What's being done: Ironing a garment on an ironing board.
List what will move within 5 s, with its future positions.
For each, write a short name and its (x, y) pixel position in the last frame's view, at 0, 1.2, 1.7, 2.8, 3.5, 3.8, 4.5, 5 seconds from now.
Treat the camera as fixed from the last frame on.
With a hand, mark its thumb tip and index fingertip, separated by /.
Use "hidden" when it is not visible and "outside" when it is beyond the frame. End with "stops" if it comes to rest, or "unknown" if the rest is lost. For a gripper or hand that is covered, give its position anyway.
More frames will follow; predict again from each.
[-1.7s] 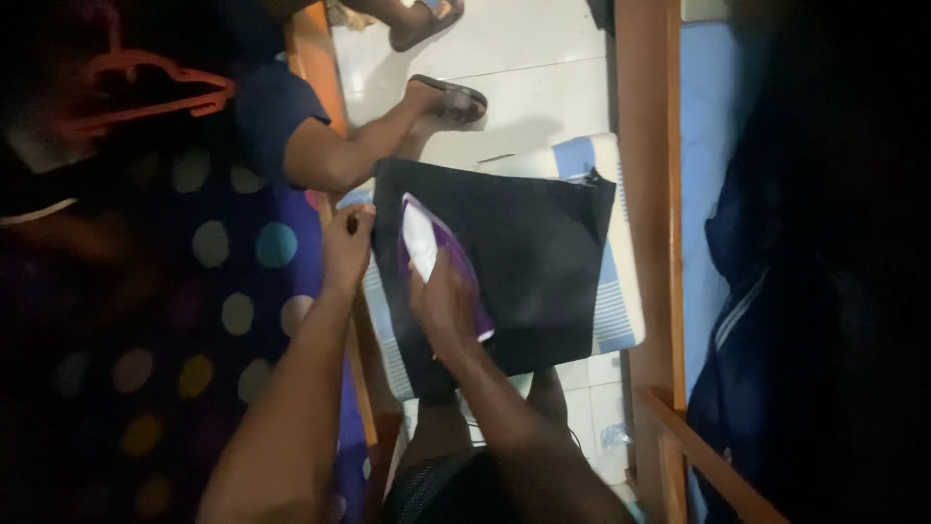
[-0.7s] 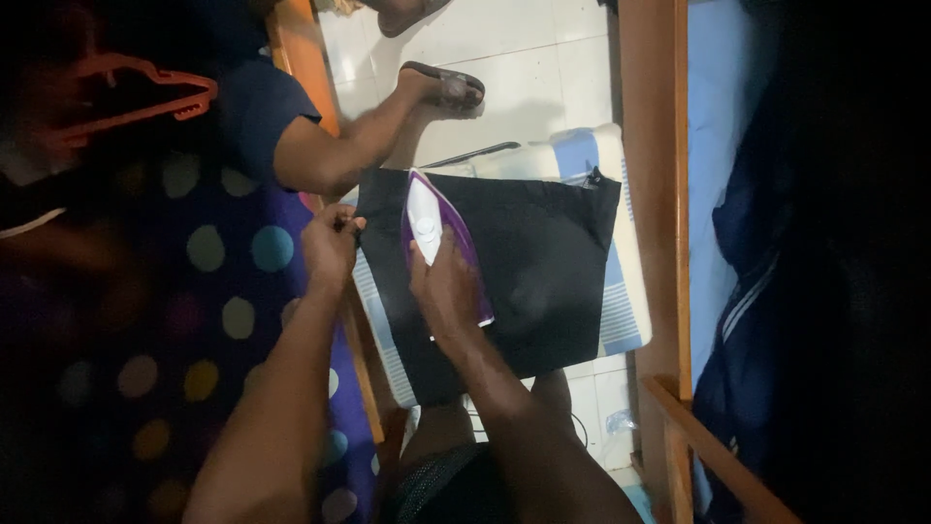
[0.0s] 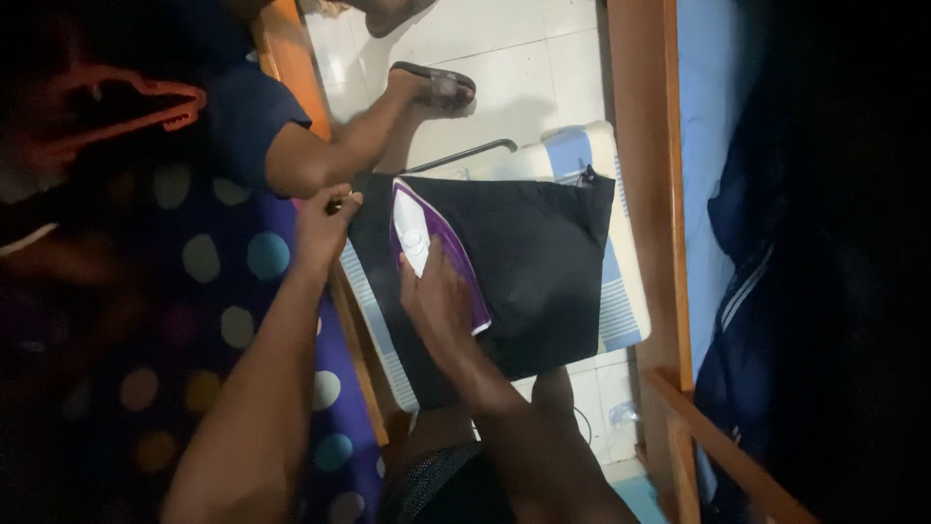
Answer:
purple and white iron: (438, 256) (429, 280) (421, 278) (409, 279) (420, 301) (422, 307) (432, 342) (426, 315)
black shorts: (486, 281) (479, 282) (500, 283) (494, 270) (490, 263) (490, 247) (481, 255) (485, 257)
left hand: (360, 198)/(350, 189) (345, 193)/(333, 184) (335, 280)/(341, 278) (467, 393)/(458, 385) (448, 381)/(435, 381) (445, 369)/(440, 369) (440, 377)/(440, 379) (444, 378)/(442, 381)
right hand: (404, 262)/(430, 239) (393, 286)/(420, 259) (384, 283)/(410, 254) (373, 285)/(400, 259) (383, 308)/(403, 289) (388, 318)/(407, 298) (402, 361)/(418, 326) (394, 325)/(413, 307)

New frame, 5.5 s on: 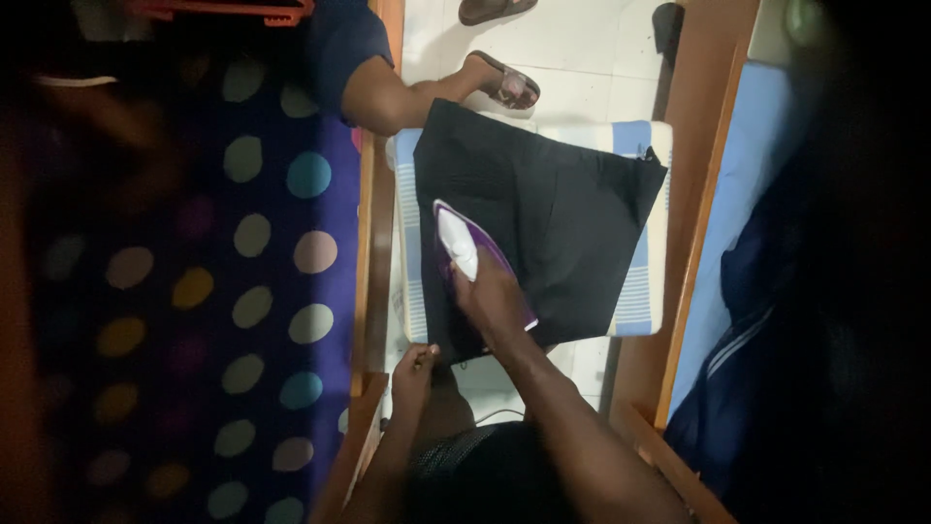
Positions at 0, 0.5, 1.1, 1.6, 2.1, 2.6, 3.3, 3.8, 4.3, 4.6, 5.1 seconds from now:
purple and white iron: (480, 268) (472, 240) (468, 243) (468, 294) (505, 327) (582, 289) (620, 263) (621, 261) (585, 285) (591, 274) (582, 270)
black shorts: (534, 233) (542, 227) (533, 221) (516, 224) (507, 241) (493, 240) (491, 247) (500, 256) (496, 250) (496, 250) (492, 234)
left hand: (436, 348)/(435, 355) (443, 341)/(437, 349) (435, 341)/(433, 341) (416, 349)/(414, 344) (403, 297)/(399, 288) (410, 277)/(406, 274) (394, 286)/(393, 286) (422, 289)/(400, 273) (482, 271)/(471, 244) (512, 218)/(504, 206) (560, 166)/(565, 162)
right hand: (460, 262)/(475, 252) (446, 237)/(463, 232) (434, 237)/(450, 219) (434, 303)/(453, 281) (481, 325)/(500, 308) (568, 281)/(580, 273) (621, 243)/(638, 236) (622, 247)/(643, 233) (576, 284)/(594, 266) (584, 272)/(592, 261) (565, 266)/(582, 259)

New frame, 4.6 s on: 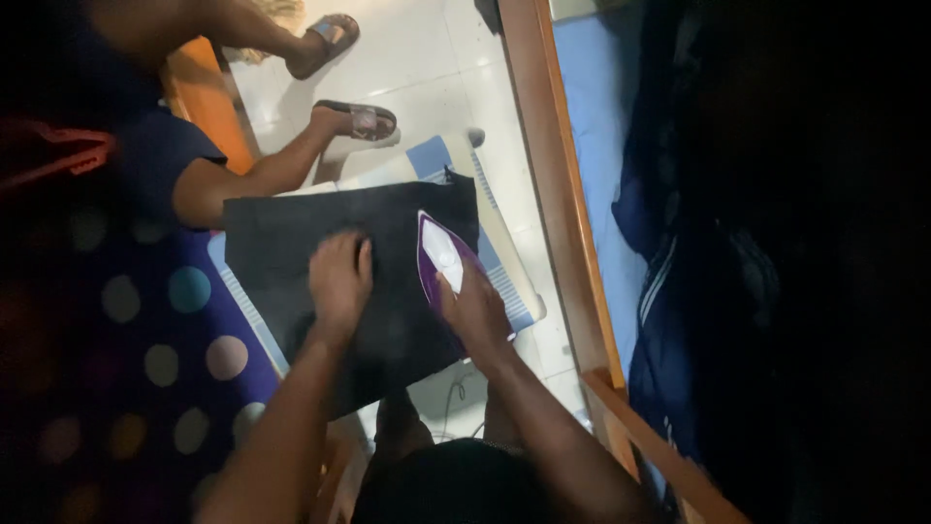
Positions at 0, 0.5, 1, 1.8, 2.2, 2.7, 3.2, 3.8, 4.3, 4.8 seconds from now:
purple and white iron: (455, 275) (461, 264) (465, 255) (453, 247) (451, 245) (452, 247) (461, 291) (487, 316) (493, 353) (565, 370)
black shorts: (356, 288) (347, 274) (349, 270) (353, 270) (355, 269) (358, 266) (361, 262) (372, 286) (366, 272) (352, 268)
left hand: (367, 247)/(359, 236) (399, 175)/(405, 167) (400, 175)/(407, 178) (414, 180)/(412, 174) (405, 179)/(414, 180) (405, 176)/(411, 170) (400, 169)/(395, 168) (303, 354)/(284, 353) (328, 377)/(316, 367) (321, 353)/(326, 357)
right hand: (443, 279)/(457, 260) (428, 277)/(451, 259) (428, 273)/(454, 250) (426, 263)/(449, 242) (426, 260)/(448, 246) (427, 262)/(449, 242) (424, 312)/(440, 282) (478, 316)/(496, 289) (494, 336)/(506, 296) (560, 353)/(581, 317)

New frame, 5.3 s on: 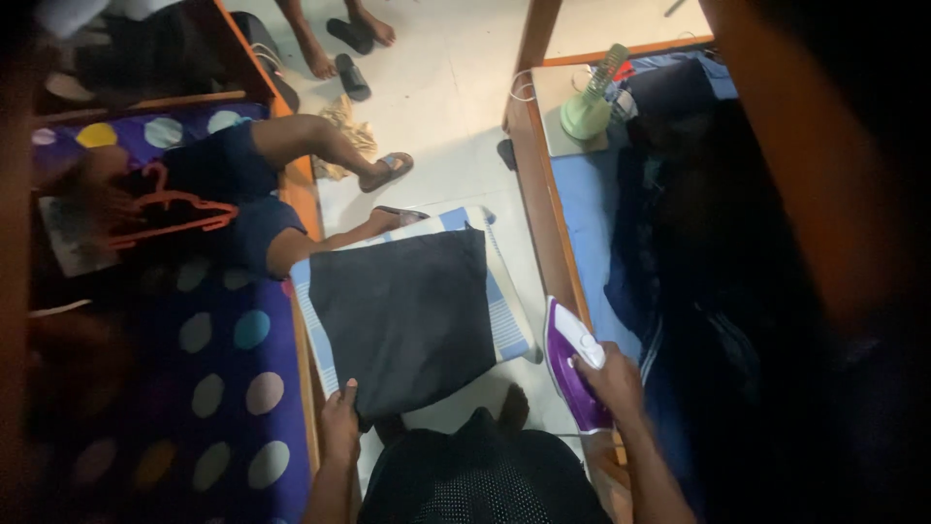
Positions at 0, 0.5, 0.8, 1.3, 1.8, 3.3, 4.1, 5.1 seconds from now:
purple and white iron: (577, 364) (517, 328) (493, 279) (492, 299) stops
black shorts: (400, 320) (379, 365) (380, 371) (378, 367) (393, 359) (409, 327) (401, 376) (412, 377)
left hand: (349, 381)/(358, 386) (318, 396)/(318, 391) (320, 407)/(307, 398) (309, 375)/(320, 366) (365, 355)/(371, 369) (446, 415)/(435, 376) (380, 360)/(389, 333) (367, 374)/(370, 365)
right hand: (579, 355)/(606, 343) (527, 321)/(544, 319) (504, 285)/(531, 276) (500, 319)/(520, 311) (467, 374)/(475, 384) (411, 333)/(409, 321) (447, 393)/(445, 393) (454, 389)/(440, 341)

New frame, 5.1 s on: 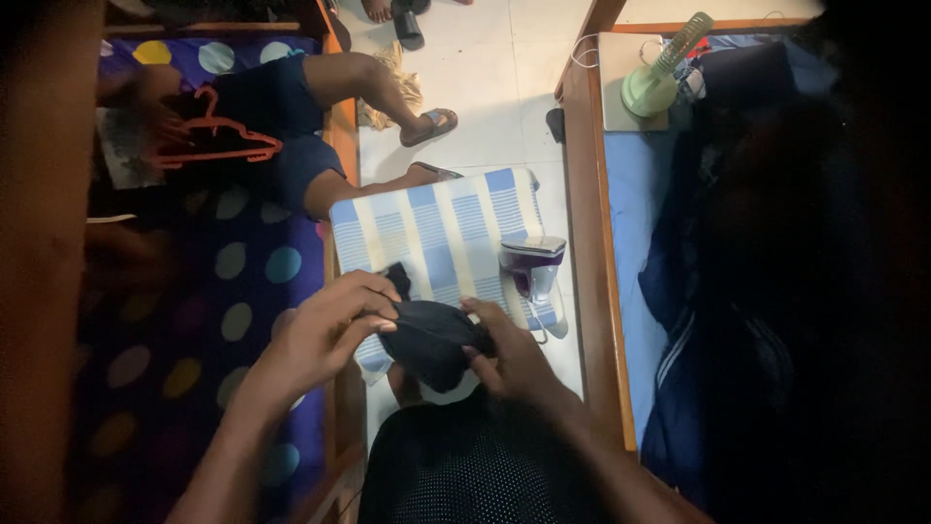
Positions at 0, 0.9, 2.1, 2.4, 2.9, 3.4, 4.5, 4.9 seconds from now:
black shorts: (431, 335) (391, 334) (380, 350) (380, 354) (401, 358) (409, 379) (450, 329) (459, 328)
left hand: (387, 323)/(391, 315) (365, 333)/(379, 315) (361, 347)/(384, 322) (378, 334)/(389, 306) (387, 357)/(386, 314) (377, 335)/(369, 295) (349, 317)/(298, 273) (352, 323)/(351, 301)
right hand: (469, 355)/(462, 304) (433, 334)/(428, 323) (399, 359)/(411, 322) (393, 340)/(381, 315) (436, 352)/(410, 318) (477, 371)/(447, 351) (584, 363)/(577, 335) (588, 348)/(573, 325)

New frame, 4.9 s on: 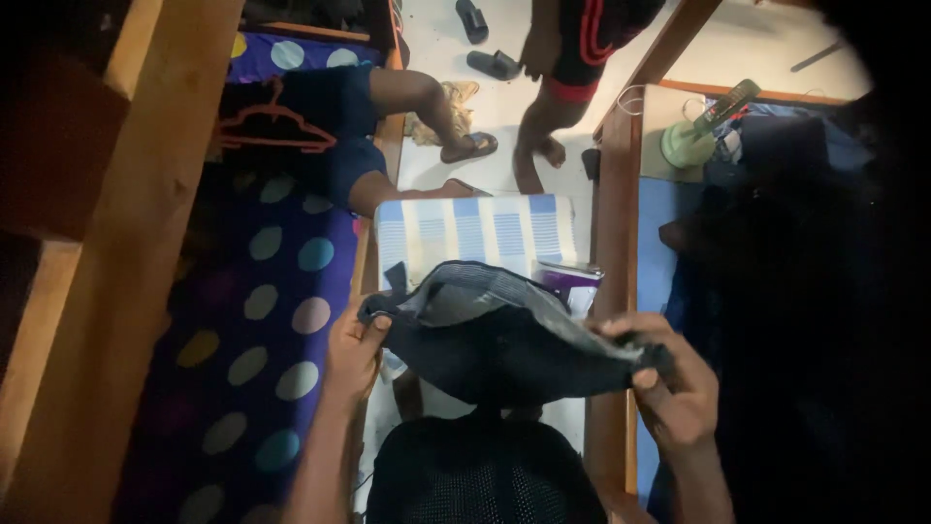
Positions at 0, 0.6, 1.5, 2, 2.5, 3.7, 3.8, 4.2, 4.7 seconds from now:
black shorts: (498, 338) (471, 362) (468, 353) (476, 356) (479, 375) (485, 294) (483, 289) (494, 249) (488, 262)
left hand: (389, 317)/(390, 296) (410, 336)/(434, 332) (423, 358)/(420, 346) (419, 394)/(420, 386) (455, 388)/(460, 378) (357, 290)/(347, 255) (361, 293)/(351, 265) (386, 249)/(365, 231) (342, 257)/(355, 215)
right hand: (631, 373)/(615, 351) (494, 364)/(488, 349) (501, 351)/(485, 331) (520, 349)/(495, 325) (515, 402)/(490, 380) (637, 255)/(645, 253) (648, 228)/(660, 210) (646, 153)/(659, 132) (667, 201)/(679, 180)

